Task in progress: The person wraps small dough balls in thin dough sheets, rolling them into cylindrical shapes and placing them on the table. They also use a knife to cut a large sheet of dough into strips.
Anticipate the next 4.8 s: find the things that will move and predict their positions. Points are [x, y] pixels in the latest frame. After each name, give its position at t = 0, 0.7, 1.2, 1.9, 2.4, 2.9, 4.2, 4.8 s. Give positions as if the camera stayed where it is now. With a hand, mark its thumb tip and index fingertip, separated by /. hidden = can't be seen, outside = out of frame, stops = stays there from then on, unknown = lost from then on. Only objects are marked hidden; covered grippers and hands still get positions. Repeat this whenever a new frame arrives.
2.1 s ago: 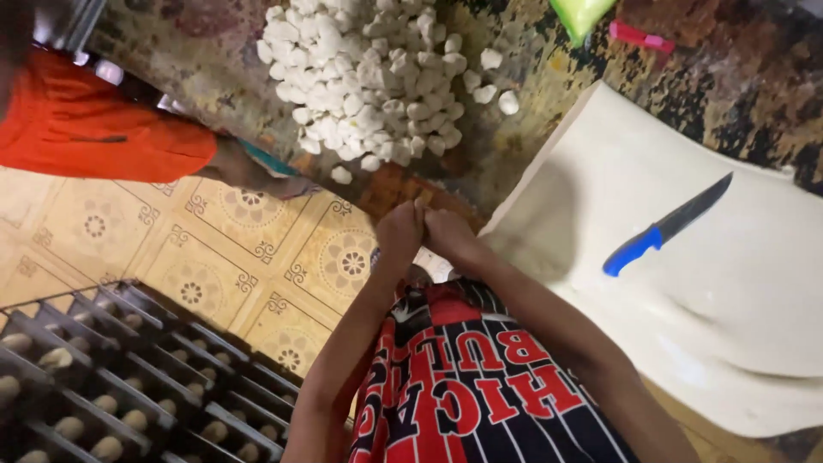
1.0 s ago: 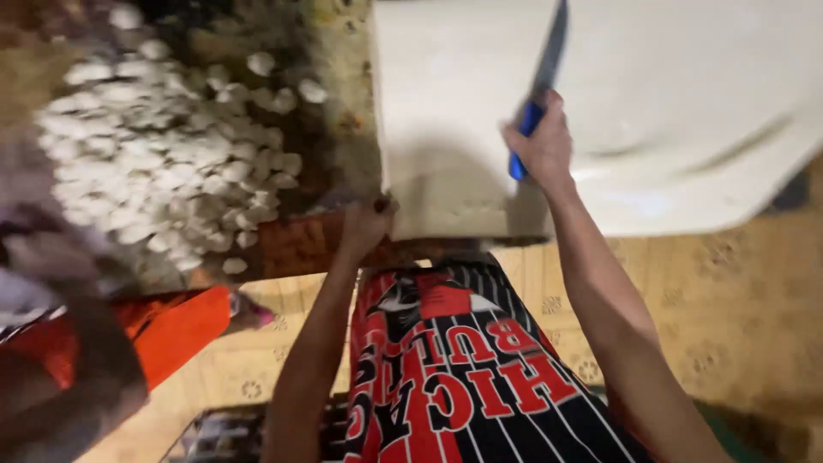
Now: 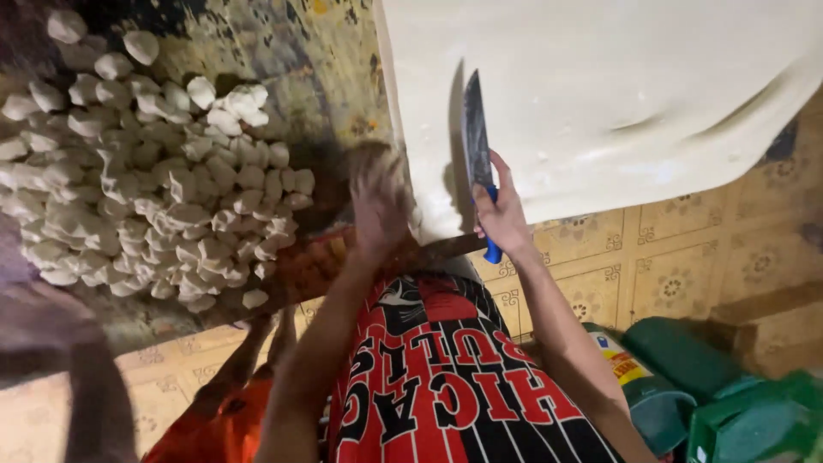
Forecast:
blue-handled knife: [482, 167] [454, 103] [497, 361] [492, 133] [544, 315] [537, 96] [573, 234] [628, 89]
left hand: [405, 183]/[404, 156] [404, 213]/[399, 187] [423, 245]/[410, 223] [416, 228]/[409, 214] [427, 236]/[414, 233] [419, 220]/[409, 220] [432, 221]/[410, 218] [425, 208]/[413, 203]
right hand: [474, 188]/[486, 155] [445, 74]/[446, 74] [499, 363]/[497, 322] [482, 141]/[478, 115] [519, 315]/[529, 277] [524, 82]/[524, 80] [546, 242]/[548, 221] [607, 106]/[633, 63]

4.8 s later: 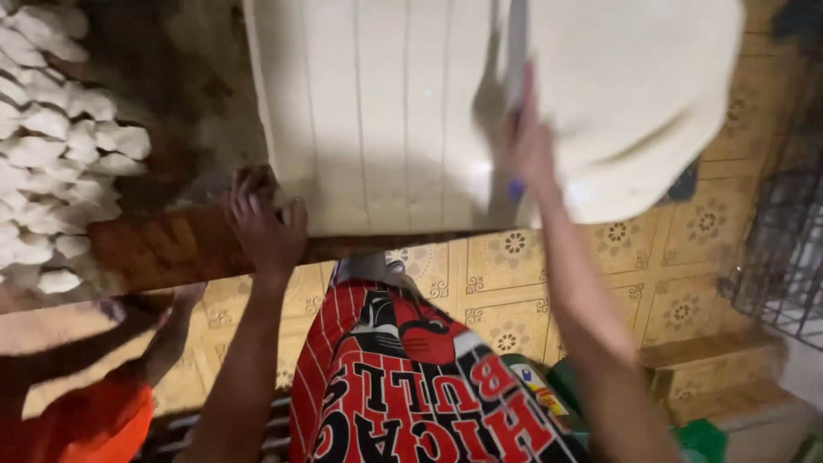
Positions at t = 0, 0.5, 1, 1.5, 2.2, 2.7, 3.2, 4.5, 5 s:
blue-handled knife: [517, 84] [494, 239] [543, 170] [533, 107] [579, 189] [565, 92] [586, 298] [645, 159] [631, 106]
left hand: [291, 199]/[275, 190] [304, 207]/[263, 198] [295, 200]/[269, 189] [301, 199]/[282, 194] [309, 201]/[285, 183] [300, 192]/[276, 177] [310, 209]/[288, 196] [342, 213]/[320, 200] [340, 210]/[315, 195]
right hand: [509, 110]/[536, 63] [479, 246]/[479, 224] [534, 201]/[553, 158] [525, 120]/[528, 102] [572, 210]/[595, 173] [555, 96]/[569, 76] [585, 315]/[596, 279] [638, 182]/[662, 149] [626, 107]/[623, 96]

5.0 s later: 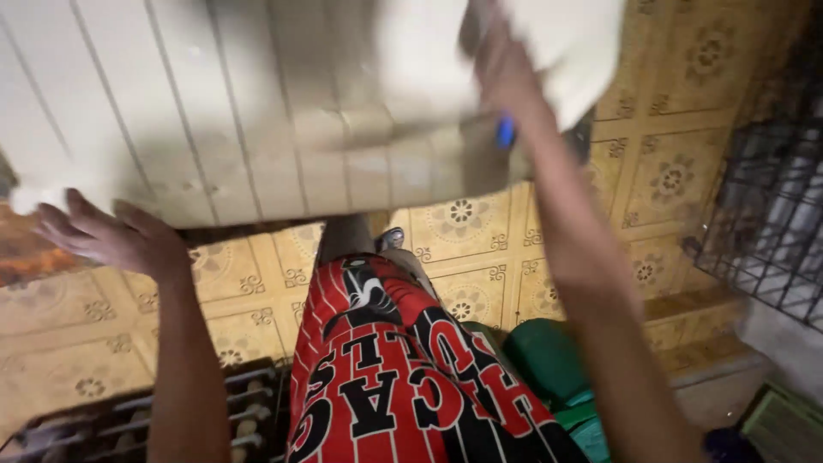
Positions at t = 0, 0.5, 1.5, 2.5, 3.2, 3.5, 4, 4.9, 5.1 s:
blue-handled knife: [495, 51] [527, 282] [537, 289] [593, 206] outside [626, 56] [658, 143] outside outside
curved dough offcut: hidden hidden hidden hidden hidden [569, 16] [560, 40] outside outside
left hand: [110, 205]/[73, 189] [215, 207]/[183, 219] [483, 195]/[484, 183] [525, 175]/[530, 158] [586, 38]/[602, 21] outside outside [505, 184]/[502, 172] [383, 279]/[377, 264]
right hand: [488, 53]/[485, 39] [517, 297]/[523, 263] [530, 310]/[531, 264] [575, 210]/[584, 159] outside [612, 79]/[627, 32] [641, 161]/[649, 146] outside outside

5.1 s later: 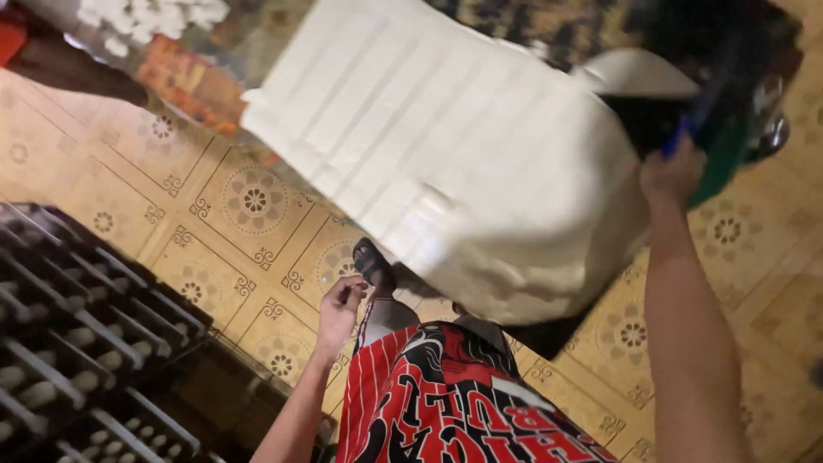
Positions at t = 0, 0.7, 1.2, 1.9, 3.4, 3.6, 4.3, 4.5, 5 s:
blue-handled knife: [700, 109] [611, 91] stops
long dough strip: [293, 62] [293, 62] [308, 36] [281, 36] [305, 76] [304, 85] [320, 93] [319, 89] [314, 88]
left hand: [361, 285]/[366, 276] [240, 123]/[247, 116] outside outside outside [192, 37]/outside [195, 51]/[205, 63] [193, 35]/[196, 48] [218, 35]/[213, 35]
right hand: [661, 155]/[686, 122] [349, 180]/[351, 157] [289, 106]/[291, 85] [204, 27]/[248, 22] [198, 8]/outside [187, 42]/[203, 14] [174, 83]/[199, 51] [178, 70]/[204, 59] [170, 74]/[183, 75]

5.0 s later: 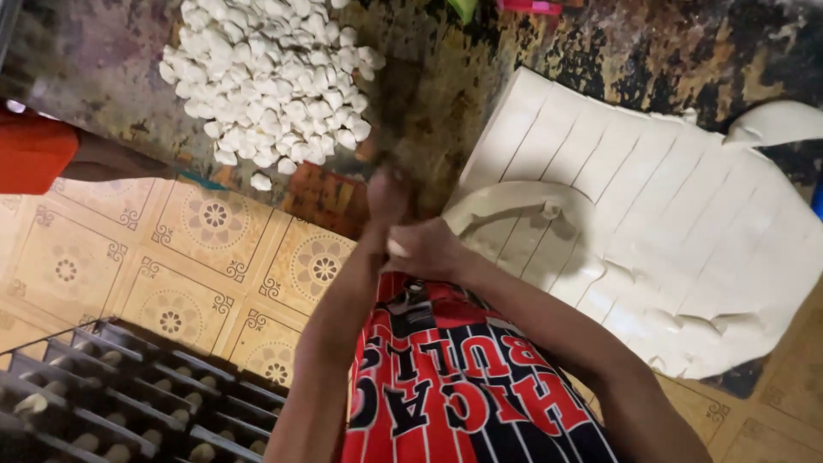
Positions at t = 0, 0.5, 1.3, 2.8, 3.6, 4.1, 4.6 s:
long dough strip: [489, 203] [494, 202] [496, 206] [516, 197] [528, 216] [531, 221] [517, 225]
small dough ball: [385, 186] [398, 28] stops
small dough ball: hidden [412, 227] hidden [401, 64] stops
small dough ball: hidden hidden hidden [452, 198] [425, 83] stops
small dough ball: hidden hidden hidden hidden hidden [464, 207] [433, 157]
left hand: [405, 182]/[395, 181] [419, 218]/[414, 221] [418, 163]/[409, 161] [461, 195]/[460, 193] [464, 210]/[465, 194] [477, 199]/[471, 202] [437, 187]/[424, 159]
right hand: [400, 241]/[401, 235] [429, 244]/[427, 213] [398, 238]/[422, 231] [447, 228]/[464, 196] [451, 229]/[456, 195] [467, 224]/[474, 221] [448, 205]/[456, 179]

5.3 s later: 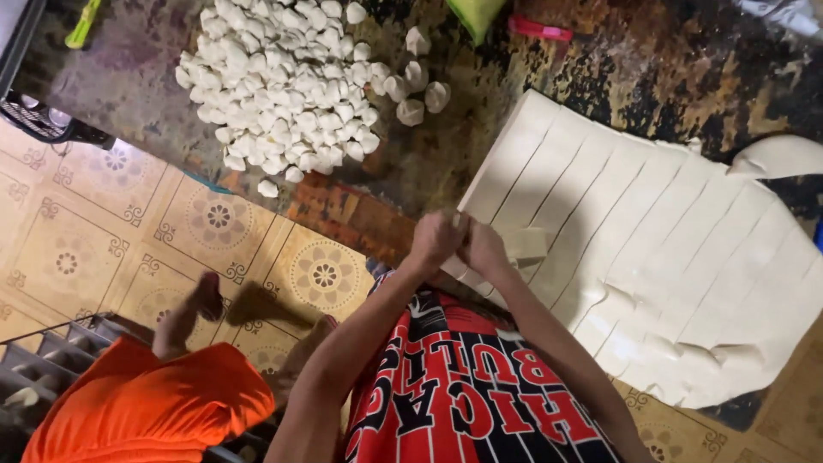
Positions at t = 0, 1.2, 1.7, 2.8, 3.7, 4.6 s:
long dough strip: [512, 244] [483, 236] [470, 227] [456, 237] [462, 219] hidden
small dough ball: [457, 220] [447, 46] stops
small dough ball: hidden [464, 217] hidden [424, 88] stops
left hand: [467, 217]/[459, 221] [477, 214]/[469, 215] [444, 196]/[434, 165] [452, 183]/[442, 185] [461, 212]/[456, 222] [467, 197]/[464, 189]
right hand: [457, 245]/[462, 228] [463, 239]/[470, 230] [452, 211]/[460, 191] [450, 250]/[456, 244] [448, 238]/[454, 215] [492, 240]/[499, 217]

